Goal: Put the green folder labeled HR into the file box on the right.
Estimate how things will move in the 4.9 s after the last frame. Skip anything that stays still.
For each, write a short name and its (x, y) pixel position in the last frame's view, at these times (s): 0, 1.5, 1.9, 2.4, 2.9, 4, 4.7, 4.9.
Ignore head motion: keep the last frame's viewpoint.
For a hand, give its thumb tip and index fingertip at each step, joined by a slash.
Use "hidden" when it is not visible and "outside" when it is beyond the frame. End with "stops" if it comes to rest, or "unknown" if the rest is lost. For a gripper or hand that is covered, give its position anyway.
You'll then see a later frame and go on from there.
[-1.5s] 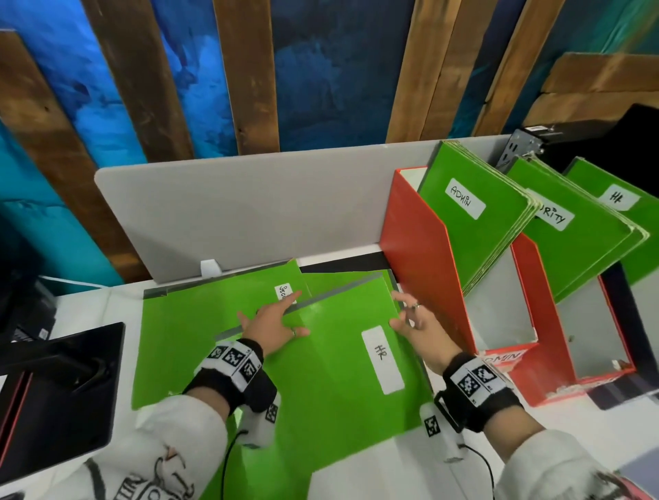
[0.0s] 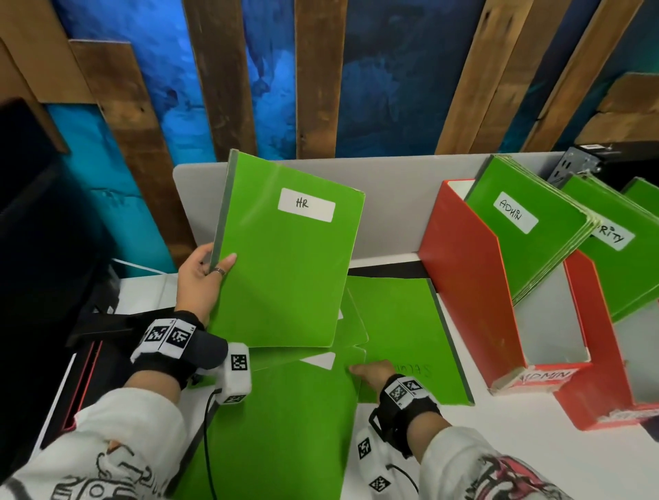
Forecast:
green folder labeled HR: (286, 258) (294, 248) (304, 240) (310, 216) (349, 216) hidden hidden hidden
green folder labeled HR: (286, 433) (394, 432) (422, 418) (467, 409) (480, 347) (427, 340) (554, 263) outside
left hand: (232, 255)/(230, 246) (245, 249)/(243, 244) (258, 243)/(254, 238) (265, 223)/(258, 219) (294, 227)/(295, 223) (382, 301)/(365, 273) (436, 149)/(437, 149) (470, 146)/(453, 143)
right hand: (342, 368)/(369, 370) (455, 390)/(438, 368) (460, 327)/(452, 308) (488, 309)/(484, 287) (549, 269)/(538, 241) (480, 315)/(454, 290) (591, 276)/(589, 240) outside

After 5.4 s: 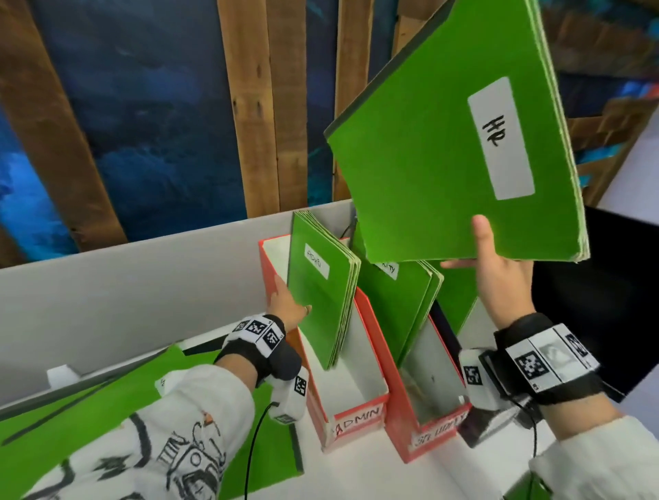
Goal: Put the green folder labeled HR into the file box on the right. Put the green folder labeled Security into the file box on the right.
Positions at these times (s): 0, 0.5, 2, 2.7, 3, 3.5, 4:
green folder labeled HR: (463, 149) (508, 160) (448, 272) (441, 254) stops
green folder with white Security label: (108, 418) (108, 418) (108, 418) (108, 418) (108, 418) (77, 440) (84, 450)
left hand: (316, 307)/(284, 276) (297, 321)/(278, 277) (299, 322)/(278, 275) (298, 326)/(278, 277) (283, 346)/(257, 313) (154, 424)/(156, 394) outside/(108, 449)
right hand: (470, 213)/(450, 242) (522, 220)/(488, 244) (460, 319)/(458, 319) (465, 294)/(463, 290) (441, 269)/(440, 259) (322, 300)/(307, 293) (212, 432)/(205, 428)

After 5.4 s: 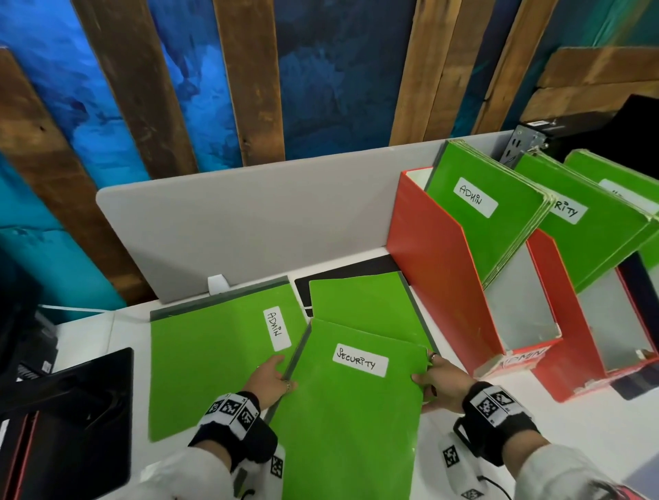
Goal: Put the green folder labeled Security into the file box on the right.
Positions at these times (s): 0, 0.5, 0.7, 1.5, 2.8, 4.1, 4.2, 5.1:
green folder with white Security label: (350, 418) (305, 405) (306, 406) (306, 398) (299, 266) hidden hidden hidden
green folder with handwritten Security: (366, 307) (380, 340) (376, 341) (400, 280) (352, 321) (388, 335) (395, 339) outside
left hand: (296, 385)/(283, 356) (244, 381)/(239, 371) (241, 384)/(235, 374) (242, 382)/(231, 376) (292, 313)/(277, 278) (365, 309)/(342, 287) (366, 308)/(348, 283) (445, 212)/(434, 199)
right hand: (412, 381)/(402, 359) (413, 356)/(432, 349) (414, 363)/(433, 353) (439, 253)/(458, 232) (402, 260)/(428, 212) (465, 296)/(443, 268) (462, 302)/(448, 274) outside

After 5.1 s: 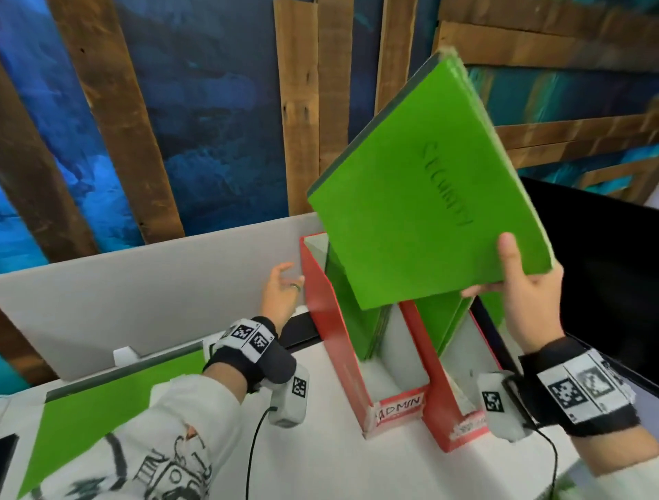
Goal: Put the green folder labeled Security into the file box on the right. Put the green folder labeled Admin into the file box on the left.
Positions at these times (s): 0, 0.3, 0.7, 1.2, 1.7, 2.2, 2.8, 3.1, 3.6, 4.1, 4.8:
green folder with handwritten Security: (427, 196) (495, 151) (527, 177) (438, 288) (426, 285) (426, 282) (431, 270) stops
green folder labeled Admin: (103, 414) (103, 414) (103, 414) (103, 414) (103, 414) (103, 414) (103, 414) (103, 414) (103, 414) (133, 426) (219, 448)
left hand: (300, 275)/(295, 264) (354, 313)/(340, 272) (346, 325)/(338, 283) (344, 328)/(336, 285) (344, 326)/(337, 284) (344, 328)/(338, 284) (271, 377)/(259, 353) (185, 441)/(174, 415) (157, 467)/(150, 430) (154, 461)/(140, 419) (174, 417)/(155, 383)
right hand: (502, 231)/(498, 220) (560, 213)/(582, 209) (606, 229)/(599, 219) (466, 284)/(464, 298) (442, 300)/(448, 314) (448, 302)/(462, 304) (345, 302)/(349, 308) (263, 388)/(264, 393) (209, 423)/(224, 410) (204, 431)/(207, 409) (291, 405)/(255, 385)

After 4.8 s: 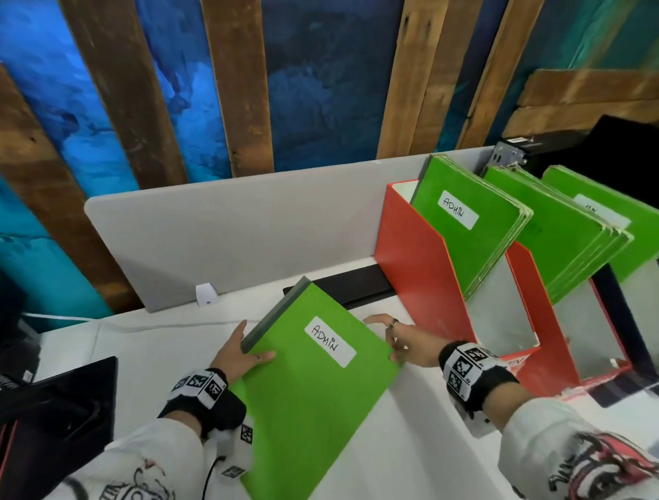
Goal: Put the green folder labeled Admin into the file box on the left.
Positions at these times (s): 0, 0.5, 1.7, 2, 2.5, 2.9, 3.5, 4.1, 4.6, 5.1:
green folder labeled Admin: (309, 387) (322, 349) (569, 151) (621, 161) (506, 239) (490, 247) (478, 234) (459, 235) (478, 231) (478, 231)
left hand: (275, 355)/(246, 321) (264, 313)/(269, 312) (362, 218)/(349, 213) (466, 266)/(452, 238) (467, 286)/(456, 243) (462, 287)/(451, 244) (470, 287)/(461, 241) (467, 286)/(467, 239) (477, 272)/(468, 243) (553, 290)/(537, 280)
right hand: (395, 355)/(363, 332) (404, 305)/(415, 283) outside/(646, 180) outside (560, 227)/(551, 222) (530, 246)/(519, 251) (506, 255)/(513, 236) (475, 284)/(473, 272) (582, 247)/(577, 258) (579, 269)/(577, 270)

